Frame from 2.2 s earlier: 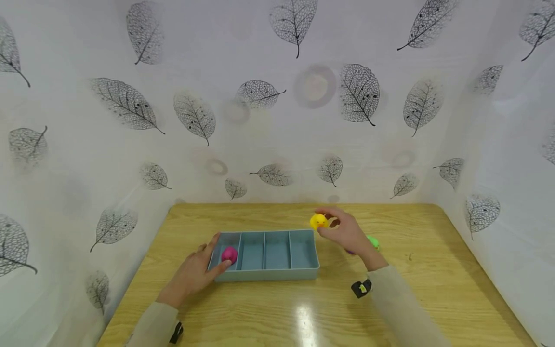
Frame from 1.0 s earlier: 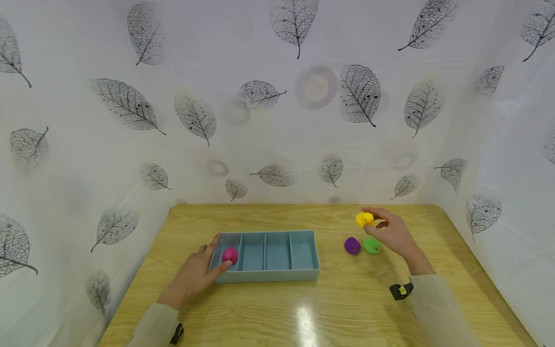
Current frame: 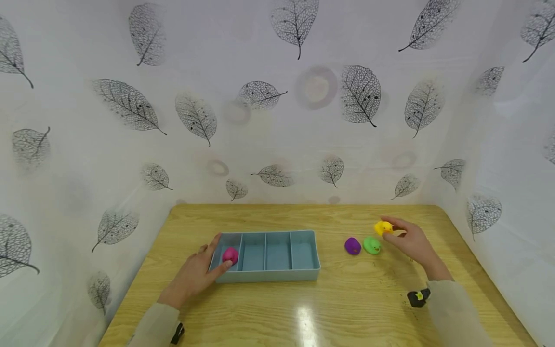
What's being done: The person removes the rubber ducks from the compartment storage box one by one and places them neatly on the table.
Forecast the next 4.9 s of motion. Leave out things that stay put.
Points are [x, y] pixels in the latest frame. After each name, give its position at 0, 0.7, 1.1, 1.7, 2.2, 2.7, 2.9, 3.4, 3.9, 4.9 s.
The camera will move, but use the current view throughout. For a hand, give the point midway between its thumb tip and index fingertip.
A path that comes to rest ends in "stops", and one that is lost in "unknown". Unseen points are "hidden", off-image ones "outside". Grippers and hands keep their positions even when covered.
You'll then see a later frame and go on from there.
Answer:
yellow rubber duck: [383, 228] [389, 237] [389, 241] stops
right hand: [383, 226] [388, 237] [388, 240] [389, 241] [389, 241] [389, 241] [389, 241] [390, 224] [365, 216] [289, 228]

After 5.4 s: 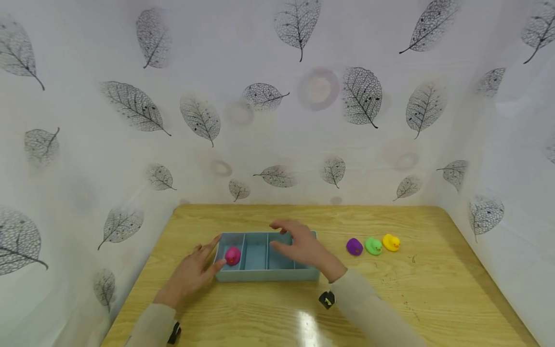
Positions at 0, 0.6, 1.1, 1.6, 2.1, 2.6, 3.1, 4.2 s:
right hand: [269, 235] [256, 242] [243, 248] [237, 248] [232, 251] [231, 256] [231, 255] [232, 259]

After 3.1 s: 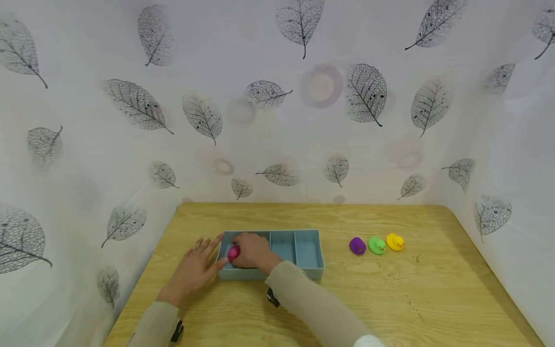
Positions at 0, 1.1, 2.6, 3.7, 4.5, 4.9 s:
pink rubber duck: [234, 254] [232, 253] [232, 252] [243, 233] [260, 228] [270, 226]
right hand: [233, 253] [234, 258] [231, 257] [235, 240] [254, 230] [263, 227]

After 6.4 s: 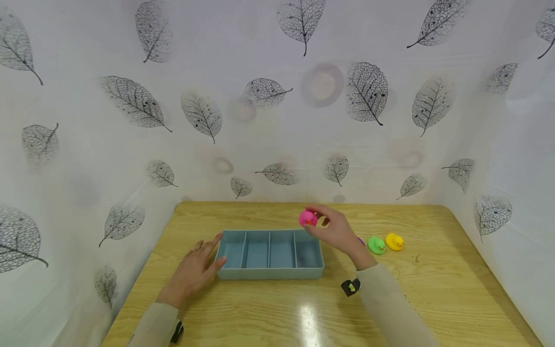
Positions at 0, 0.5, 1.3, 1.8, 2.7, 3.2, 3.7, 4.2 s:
pink rubber duck: [308, 219] [323, 216] [354, 218] [377, 219] [405, 223] [411, 228] [413, 237] [413, 239]
right hand: [304, 218] [320, 217] [351, 216] [375, 217] [404, 221] [411, 227] [414, 236] [411, 238]

